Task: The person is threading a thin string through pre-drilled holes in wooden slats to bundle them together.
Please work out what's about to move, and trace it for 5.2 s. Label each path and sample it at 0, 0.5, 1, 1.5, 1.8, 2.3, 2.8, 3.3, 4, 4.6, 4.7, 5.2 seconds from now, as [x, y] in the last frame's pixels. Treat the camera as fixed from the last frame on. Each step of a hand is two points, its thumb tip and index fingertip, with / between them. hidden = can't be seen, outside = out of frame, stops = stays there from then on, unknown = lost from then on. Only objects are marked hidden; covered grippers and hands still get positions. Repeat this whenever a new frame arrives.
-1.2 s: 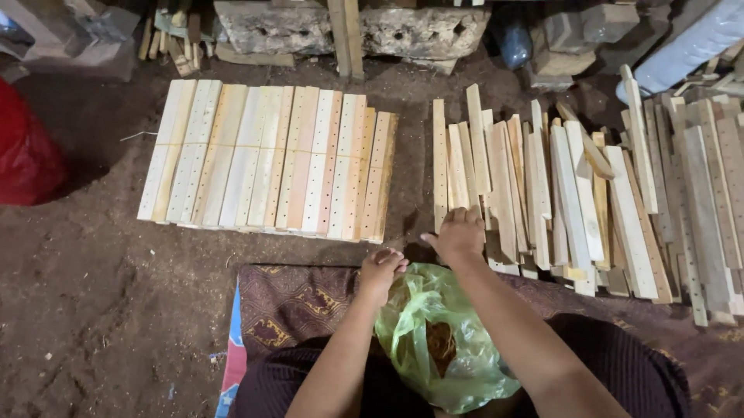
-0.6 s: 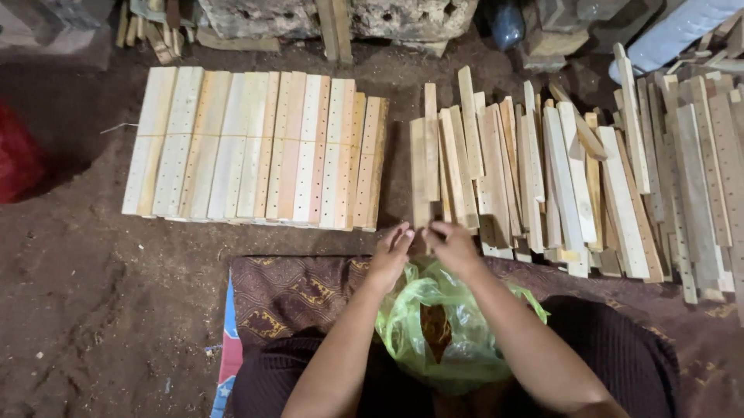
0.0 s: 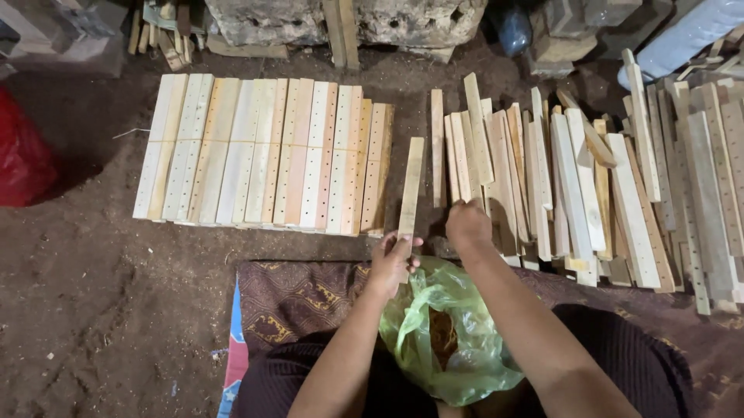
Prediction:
pale drilled wooden slat: [462, 165] [441, 199] [415, 223] [394, 262] [406, 260] [402, 247] [400, 248] [399, 256] [408, 337] [411, 372] [405, 378] [393, 368]
tan drilled wooden slat: hidden [464, 184] [464, 184] [464, 184] [459, 180] [422, 229] [417, 245] [418, 252] hidden hidden hidden hidden
pale drilled wooden slat: hidden hidden [478, 182] [478, 182] [478, 182] [478, 182] [469, 173] [427, 232] [429, 344] [430, 380] [422, 388] [408, 375]
left hand: [408, 236]/[408, 235] [418, 238]/[428, 236] [435, 295]/[441, 270] [413, 263]/[409, 268] [416, 262]/[415, 274] [418, 258]/[409, 260] [426, 258]/[414, 255] [412, 266]/[409, 267] [454, 365]/[430, 342] [431, 366]/[421, 345] [421, 354]/[404, 330] [404, 347]/[395, 332]
right hand: [454, 216]/[464, 208] [448, 263]/[448, 257] [454, 329]/[453, 289] [443, 295]/[453, 314] [466, 225]/[474, 212] [447, 293]/[441, 292] [477, 224]/[484, 225] [446, 321]/[450, 304] [479, 417]/[465, 391] outside outside outside/[449, 416]

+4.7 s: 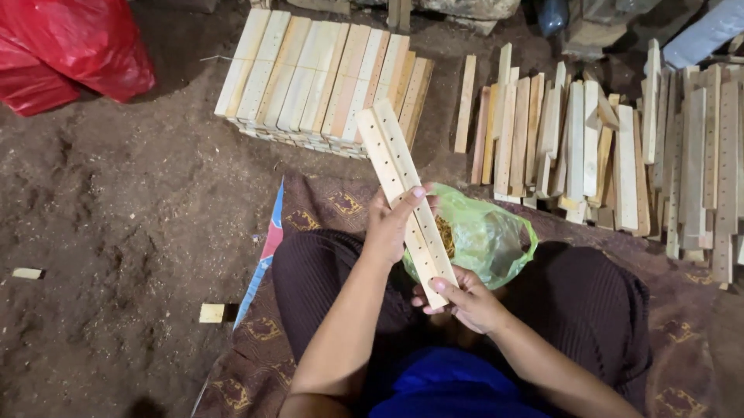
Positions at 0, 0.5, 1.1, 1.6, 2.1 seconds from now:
pale drilled wooden slat: [407, 207] [399, 201] [386, 213] [383, 222] [403, 218]
pale drilled wooden slat: [418, 199] [411, 192] [396, 206] [391, 214] [410, 208]
left hand: [422, 190]/[412, 183] [410, 184]/[405, 182] [389, 189]/[386, 190] [372, 196]/[372, 198] [393, 192]/[388, 192]
right hand: [434, 278]/[425, 279] [443, 263]/[434, 265] [438, 256]/[428, 263] [444, 243]/[456, 238] [488, 226]/[481, 234]

